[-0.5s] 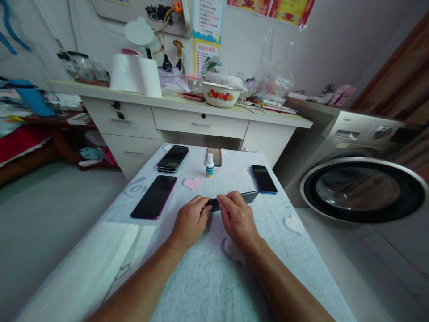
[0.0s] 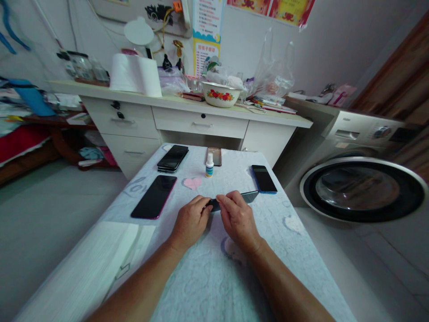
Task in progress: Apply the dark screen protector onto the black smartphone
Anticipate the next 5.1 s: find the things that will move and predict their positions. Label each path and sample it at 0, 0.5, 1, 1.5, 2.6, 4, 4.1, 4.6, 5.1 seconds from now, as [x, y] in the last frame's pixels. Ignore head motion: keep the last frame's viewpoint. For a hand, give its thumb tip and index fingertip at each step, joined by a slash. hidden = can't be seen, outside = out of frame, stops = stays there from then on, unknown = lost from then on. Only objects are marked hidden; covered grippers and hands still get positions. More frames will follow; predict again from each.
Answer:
right hand: [223, 205]/[215, 198] [235, 200]/[227, 194] [247, 195]/[241, 190] [253, 192]/[247, 188] [250, 193]/[245, 188] stops

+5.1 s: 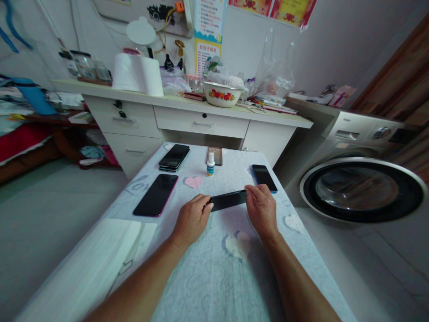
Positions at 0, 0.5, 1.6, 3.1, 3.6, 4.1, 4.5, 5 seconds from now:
right hand: [250, 192]/[244, 187] [250, 192]/[243, 187] [245, 193]/[239, 189] [246, 193]/[241, 188] [241, 194]/[235, 189] [227, 200]/[220, 194] [220, 204]/[212, 199] [216, 207]/[207, 201]

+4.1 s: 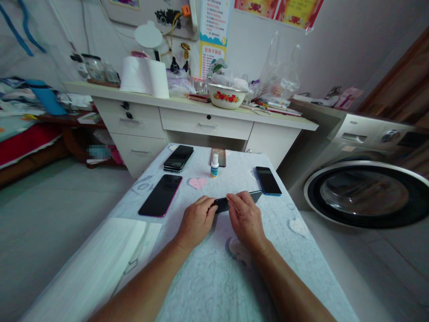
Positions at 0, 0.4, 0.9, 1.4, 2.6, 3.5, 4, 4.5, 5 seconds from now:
right hand: [232, 203]/[225, 196] [225, 206]/[217, 200] [222, 209]/[212, 203] [231, 204]/[224, 197] [228, 206]/[220, 199] [232, 203]/[224, 197] stops

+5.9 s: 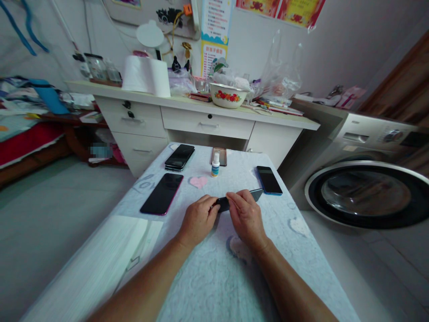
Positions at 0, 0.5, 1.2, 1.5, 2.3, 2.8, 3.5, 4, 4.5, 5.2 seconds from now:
right hand: [232, 202]/[225, 194] [232, 201]/[225, 194] [237, 199]/[230, 192] [238, 198]/[231, 192] [226, 206]/[218, 199] [223, 209]/[214, 202] [234, 203]/[226, 196] unknown

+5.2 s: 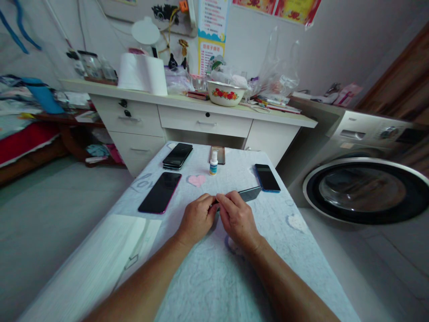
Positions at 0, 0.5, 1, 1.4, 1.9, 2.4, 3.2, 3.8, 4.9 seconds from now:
left hand: [216, 204]/[218, 209] [216, 205]/[219, 209] [214, 203]/[217, 207] [215, 203]/[219, 197] stops
right hand: [222, 205]/[214, 199] [230, 202]/[222, 194] [244, 195]/[237, 188] [244, 195]/[238, 188] [229, 200]/[222, 194] [232, 200]/[225, 192] [256, 190]/[251, 185] [257, 190]/[251, 185] [264, 186]/[260, 184]

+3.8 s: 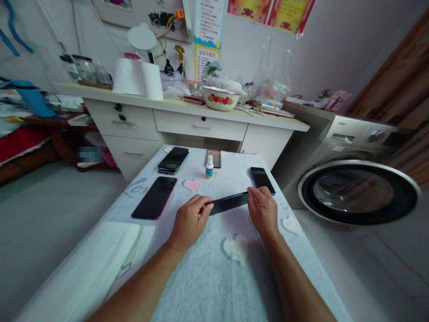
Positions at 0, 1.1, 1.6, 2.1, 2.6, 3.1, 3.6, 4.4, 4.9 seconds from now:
black smartphone: [229, 202] [229, 202] [229, 203] [228, 202] [228, 202] [229, 202] [229, 202] [231, 206] [233, 215]
left hand: [211, 205]/[214, 204] [212, 204]/[214, 203] [211, 204]/[214, 203] [211, 205]/[213, 204] [211, 205]/[213, 203] [211, 205]/[213, 203] [211, 206]/[214, 204] [211, 214]/[216, 211] [209, 230]/[216, 230]
right hand: [251, 194]/[246, 189] [258, 190]/[254, 187] [256, 197]/[251, 194] [257, 191]/[254, 188] [255, 198]/[249, 194] [255, 196]/[251, 193] [258, 190]/[254, 187] [261, 194]/[255, 191] [257, 197]/[252, 195]

